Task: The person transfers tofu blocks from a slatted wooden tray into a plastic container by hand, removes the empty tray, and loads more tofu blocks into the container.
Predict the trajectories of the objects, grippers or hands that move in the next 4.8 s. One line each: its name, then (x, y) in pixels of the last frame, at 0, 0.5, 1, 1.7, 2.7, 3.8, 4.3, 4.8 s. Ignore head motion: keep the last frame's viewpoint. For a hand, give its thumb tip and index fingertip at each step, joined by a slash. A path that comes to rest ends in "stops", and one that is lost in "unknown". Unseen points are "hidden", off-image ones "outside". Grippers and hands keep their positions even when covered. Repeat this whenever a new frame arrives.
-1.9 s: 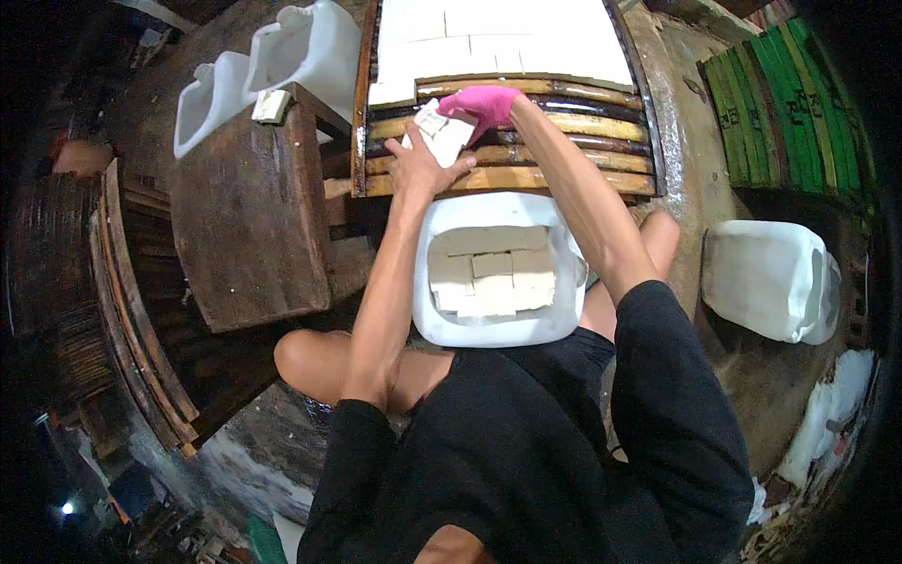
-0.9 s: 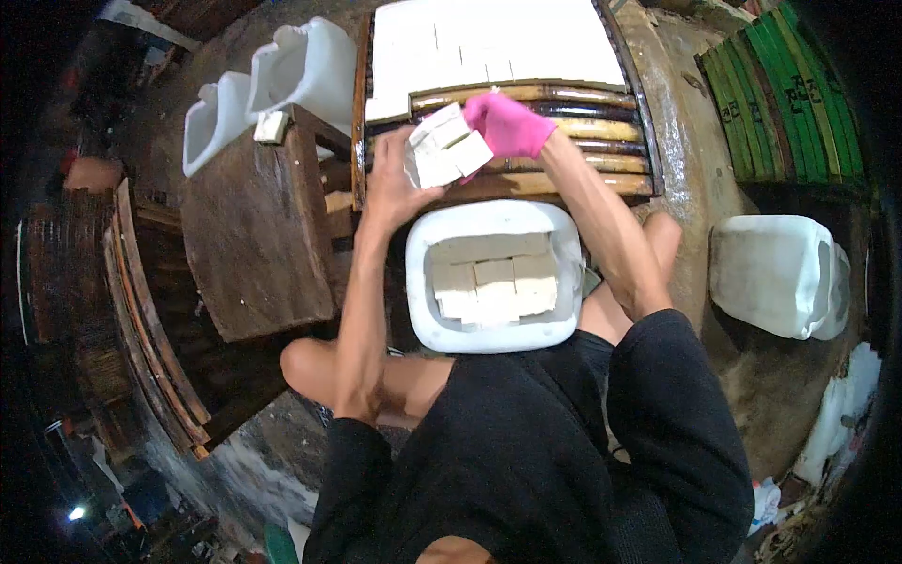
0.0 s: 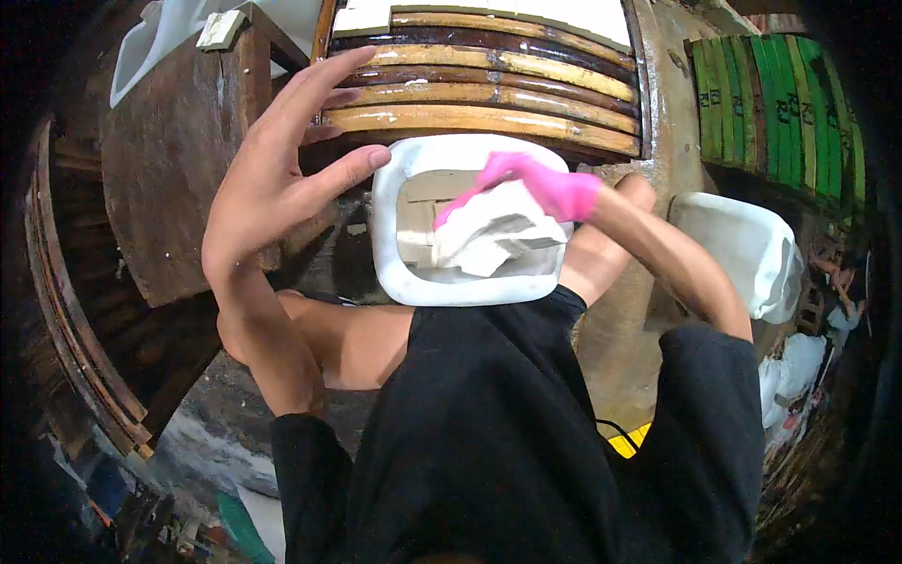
bunch of white tofu blocks: (496, 230) hidden hidden hidden hidden (443, 248) (435, 243) (435, 243)
left hand: (380, 161)/(376, 57) (360, 155)/(354, 75) (368, 158)/(365, 80) (357, 163)/(346, 82) (361, 147)/(347, 75) (372, 150)/(361, 82) (410, 147)/(404, 91) (441, 135)/(418, 108)

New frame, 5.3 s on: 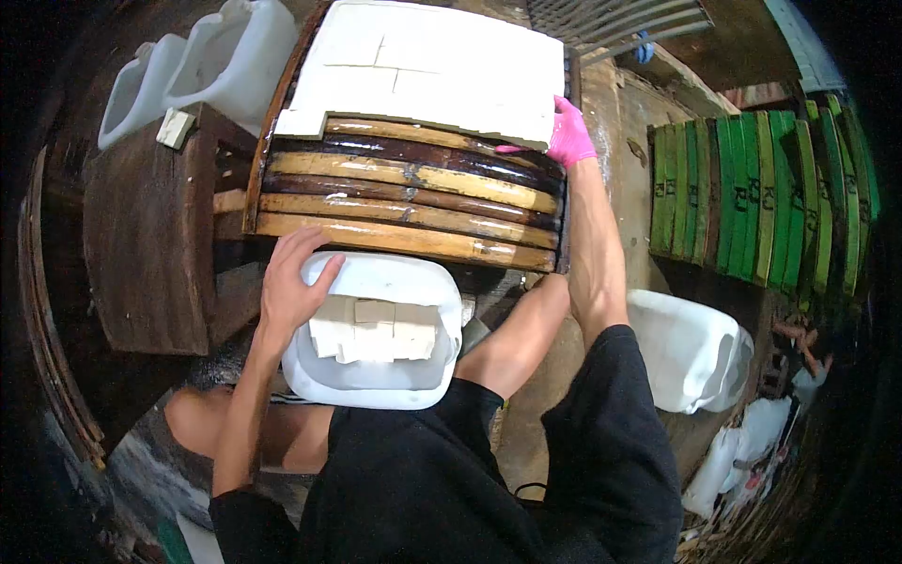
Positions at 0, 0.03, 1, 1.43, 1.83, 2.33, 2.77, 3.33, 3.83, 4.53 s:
bunch of white tofu blocks: (527, 123) (527, 120) (354, 343) (360, 340) (362, 342) (362, 342) (362, 342) (362, 342) hidden hidden
bunch of white tofu blocks: (469, 110) (469, 110) (469, 110) (469, 110) (469, 110) (469, 110) (460, 102) (482, 140) (372, 353) (406, 336)
right hand: (549, 96)/(519, 90) (551, 96)/(521, 88) (324, 320)/(331, 329) (346, 303)/(354, 298) (352, 311)/(359, 303) (423, 210)/(406, 209) (483, 88)/(476, 87) (533, 127)/(491, 103) (371, 313)/(365, 324) (394, 297)/(412, 291)

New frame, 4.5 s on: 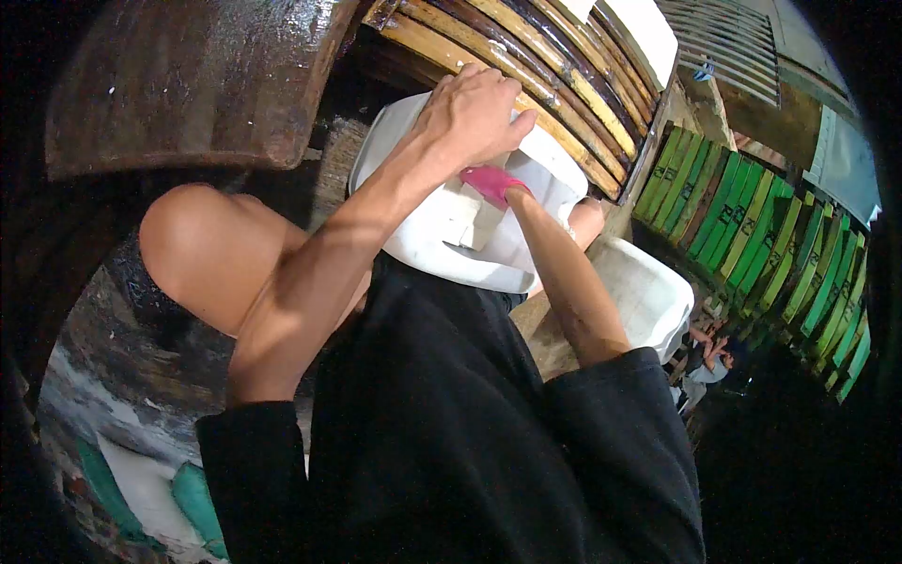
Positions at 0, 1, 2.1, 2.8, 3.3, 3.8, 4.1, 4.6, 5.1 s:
bunch of white tofu blocks: (462, 214) (517, 220) hidden hidden hidden hidden hidden hidden hidden
bunch of white tofu blocks: hidden outside (669, 227) (541, 224) (560, 234) stops
left hand: (527, 113)/(507, 91) (533, 111)/(513, 89) (531, 82)/(514, 82) (526, 88)/(510, 84) (526, 90)/(509, 84) (522, 89)/(496, 82) (528, 93)/(505, 84) (523, 111)/(508, 96) (518, 112)/(503, 88)
right hand: (460, 170)/(472, 170) (582, 2)/(599, 2) (622, 189)/(579, 164) (473, 106)/(447, 99) (449, 122)/(443, 119) (484, 213)/(491, 197) (477, 220)/(479, 199) (694, 156)/(673, 126) (655, 56)/(659, 58)

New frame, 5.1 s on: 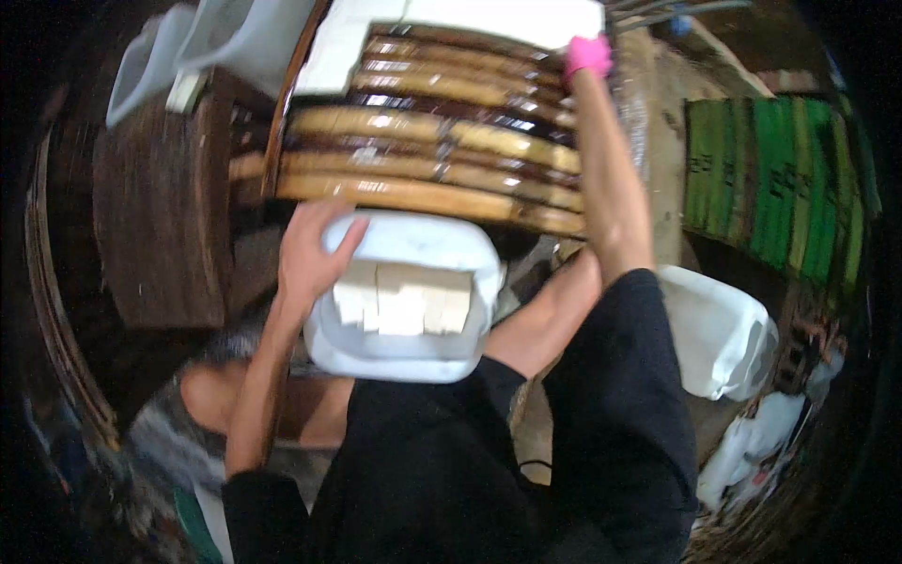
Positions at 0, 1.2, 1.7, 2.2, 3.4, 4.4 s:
bunch of white tofu blocks: (564, 31) (475, 276) (390, 301) (436, 291) (416, 305) (416, 305)
bunch of white tofu blocks: (490, 17) (490, 17) (490, 17) (490, 17) (494, 17) (474, 216)
right hand: (583, 38)/(593, 36) (563, 256)/(458, 203) (386, 256)/(351, 258) (423, 228)/(426, 215) (526, 24)/(539, 21) (566, 164)/(499, 156)

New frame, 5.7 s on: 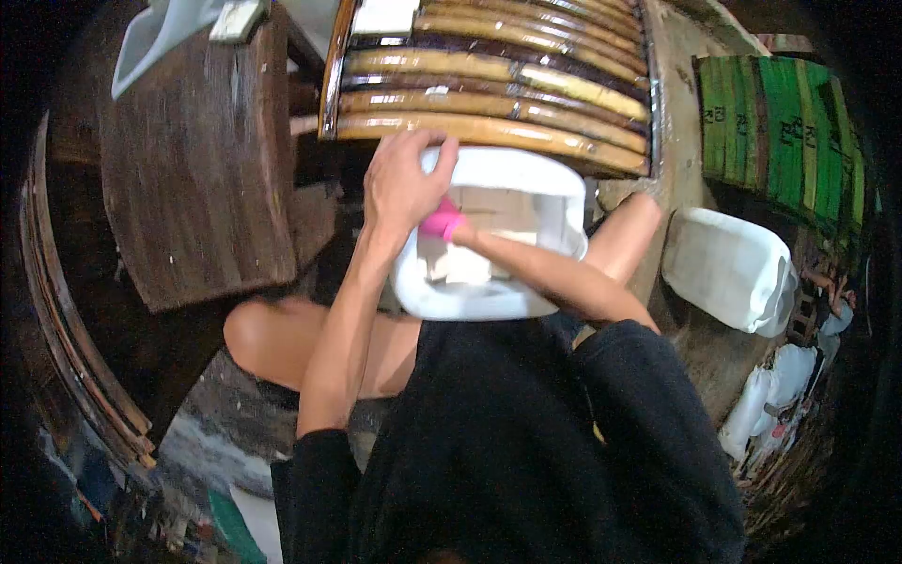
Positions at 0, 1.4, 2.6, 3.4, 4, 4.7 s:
bunch of white tofu blocks: hidden outside (621, 99) (594, 135) (601, 152) (467, 270)
small white tofu piece: hidden outside (508, 77) (532, 115) hidden hidden
left hand: (450, 145)/(439, 141) (441, 140)/(429, 132) (513, 91)/(506, 76) (545, 88)/(521, 72) (548, 166)/(559, 85) (427, 189)/(407, 135)
right hand: (410, 221)/(406, 212) outside (644, 96)/(595, 57) (620, 123)/(570, 89) (624, 129)/(571, 96) (428, 238)/(425, 249)

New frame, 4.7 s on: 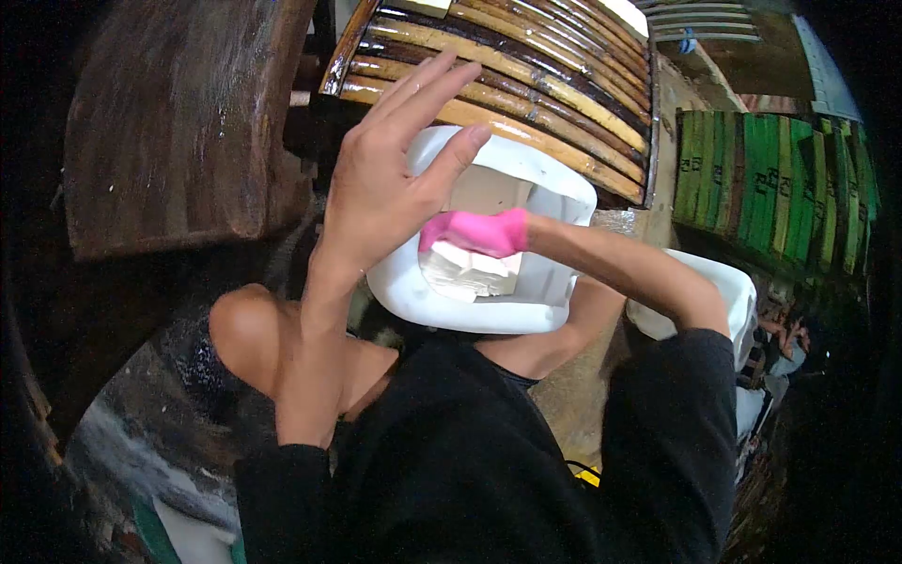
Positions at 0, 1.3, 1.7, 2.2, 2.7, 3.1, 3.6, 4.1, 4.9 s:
bunch of white tofu blocks: outside outside outside (496, 10) (511, 46) (563, 94) (566, 87) (614, 98) (480, 257)
left hand: (478, 139)/(471, 71) (469, 146)/(454, 108) (474, 140)/(456, 110) (477, 141)/(455, 109) (478, 141)/(454, 111) (545, 140)/(520, 51) (541, 125)/(537, 55) (582, 116)/(619, 58) (468, 163)/(462, 82)
right hand: (426, 226)/(415, 242) (494, 191)/(469, 193) outside outside (485, 38)/(492, 24) (595, 96)/(606, 82) (602, 74)/(567, 64) (645, 95)/(610, 72) (452, 222)/(435, 247)

